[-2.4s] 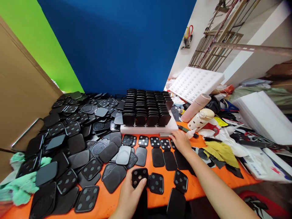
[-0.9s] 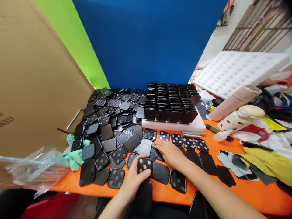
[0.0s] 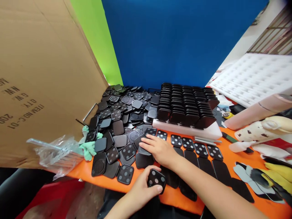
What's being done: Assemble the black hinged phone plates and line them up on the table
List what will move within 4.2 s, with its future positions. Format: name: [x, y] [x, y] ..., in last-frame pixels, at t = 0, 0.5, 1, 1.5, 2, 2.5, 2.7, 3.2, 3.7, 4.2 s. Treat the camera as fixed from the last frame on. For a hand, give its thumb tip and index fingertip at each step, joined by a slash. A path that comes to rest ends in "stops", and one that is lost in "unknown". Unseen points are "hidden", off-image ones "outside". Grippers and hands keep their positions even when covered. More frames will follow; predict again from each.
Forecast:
black hinged phone plate: [156, 185] [156, 184] [157, 186] [158, 187] [157, 184] [160, 178] [168, 176] [177, 184] [182, 185] [184, 187]
small white glue bottle: [240, 147] [240, 147] [240, 147] [240, 147] [240, 147] [240, 147] [240, 147] [240, 142] [243, 152] [238, 149]
black hinged phone plate: [146, 157] [152, 159] [152, 161] [146, 161] stops
left hand: [160, 191]/[159, 172] [158, 192]/[160, 174] [158, 194]/[162, 177] [159, 195]/[162, 177] [159, 190]/[159, 174] [164, 174]/[160, 162] [168, 165]/[162, 155] [176, 171]/[173, 166] [182, 176]/[180, 174] [182, 184]/[182, 188]
right hand: [151, 148]/[139, 144] [166, 149]/[161, 146] [160, 163]/[158, 149] [159, 144]/[153, 142] [165, 147]/[157, 145] [184, 171]/[176, 165] [211, 162]/[206, 160] [248, 138]/[236, 136] [250, 147]/[249, 152] [234, 141]/[229, 144]

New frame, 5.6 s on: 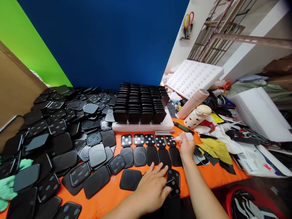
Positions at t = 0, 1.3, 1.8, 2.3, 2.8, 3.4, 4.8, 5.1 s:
small white glue bottle: hidden [173, 136] [171, 134] [159, 134] [158, 132] [149, 134] [134, 133] [132, 132]

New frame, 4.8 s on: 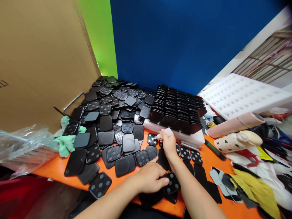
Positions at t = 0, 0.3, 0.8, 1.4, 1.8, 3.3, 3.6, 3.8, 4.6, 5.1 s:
black hinged phone plate: [164, 189] [164, 189] [152, 169] [154, 169] [154, 169] [158, 173] [159, 174] [159, 175] [165, 188] [164, 191]
small white glue bottle: [166, 133] [164, 132] [179, 142] [176, 153] [179, 154] [213, 149] [213, 152] stops
black square insert pad: hidden hidden hidden hidden hidden hidden hidden [218, 189] [199, 186] [172, 173]
left hand: [167, 182]/[164, 187] [167, 182]/[163, 186] [155, 171]/[157, 158] [161, 184]/[159, 160] [161, 184]/[159, 160] [173, 177]/[166, 165] [175, 176]/[169, 165] [175, 177]/[171, 167] [177, 192]/[176, 179] [176, 197]/[174, 180]
right hand: [162, 129]/[160, 132] [161, 128]/[160, 131] [181, 136]/[177, 137] [172, 149]/[169, 149] [175, 148]/[172, 149] [217, 149]/[211, 147] [222, 154]/[217, 152] [219, 182]/[220, 174] [206, 182]/[204, 189] [178, 169]/[176, 177]

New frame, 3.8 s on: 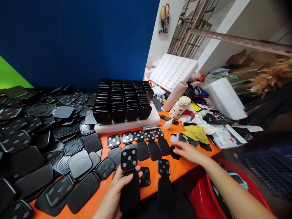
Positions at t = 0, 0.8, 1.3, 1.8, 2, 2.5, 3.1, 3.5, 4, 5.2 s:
black hinged phone plate: [130, 175] [134, 186] [133, 190] [132, 190] [132, 189] [132, 190] [131, 190] [131, 193] [155, 183] [153, 181]
black square insert pad: [175, 152] [156, 165] [121, 177] [120, 177] [120, 176] [121, 177] [122, 174] [126, 179] [158, 175] [164, 168]
black square insert pad: hidden hidden hidden hidden hidden hidden hidden hidden [178, 153] [159, 133]
left hand: [135, 173]/[133, 163] [139, 185]/[138, 172] [139, 190]/[137, 174] [139, 190]/[137, 175] [138, 190]/[136, 174] [138, 192]/[136, 171] [133, 172]/[133, 164] [135, 174]/[135, 170] [157, 171]/[159, 176] [168, 162]/[170, 159]
right hand: [175, 146]/[174, 140] [162, 156]/[164, 161] [135, 163]/[139, 170] [134, 163]/[138, 170] [133, 163]/[138, 171] [133, 163]/[140, 171] [136, 158]/[139, 170] [141, 166]/[145, 174] [180, 157]/[184, 156] [159, 130]/[162, 134]

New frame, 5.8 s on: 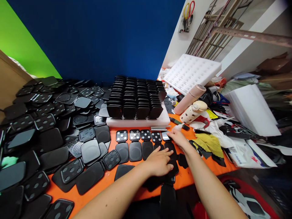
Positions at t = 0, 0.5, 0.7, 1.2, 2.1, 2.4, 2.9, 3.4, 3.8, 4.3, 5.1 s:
left hand: [174, 168]/[174, 167] [173, 168]/[172, 168] [173, 168]/[172, 167] [173, 174]/[173, 169] [172, 177]/[173, 174] [172, 177]/[173, 174] [173, 176]/[174, 173] stops
right hand: [167, 133]/[167, 134] [166, 133]/[168, 135] [166, 133]/[169, 135] [165, 135]/[169, 137] [164, 131]/[169, 133] [166, 131]/[168, 134] [171, 136]/[168, 134] [166, 135]/[168, 134] stops

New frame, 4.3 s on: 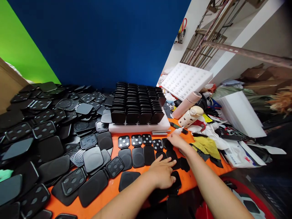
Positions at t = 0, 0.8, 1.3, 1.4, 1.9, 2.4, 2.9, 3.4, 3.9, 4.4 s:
right hand: [166, 137]/[167, 136] [168, 138]/[168, 138] [168, 139]/[169, 140] [168, 139]/[169, 141] [168, 140]/[168, 142] [168, 140]/[168, 141] [166, 139]/[168, 141] [166, 139]/[167, 141] [168, 140]/[173, 143] [182, 151]/[172, 146]

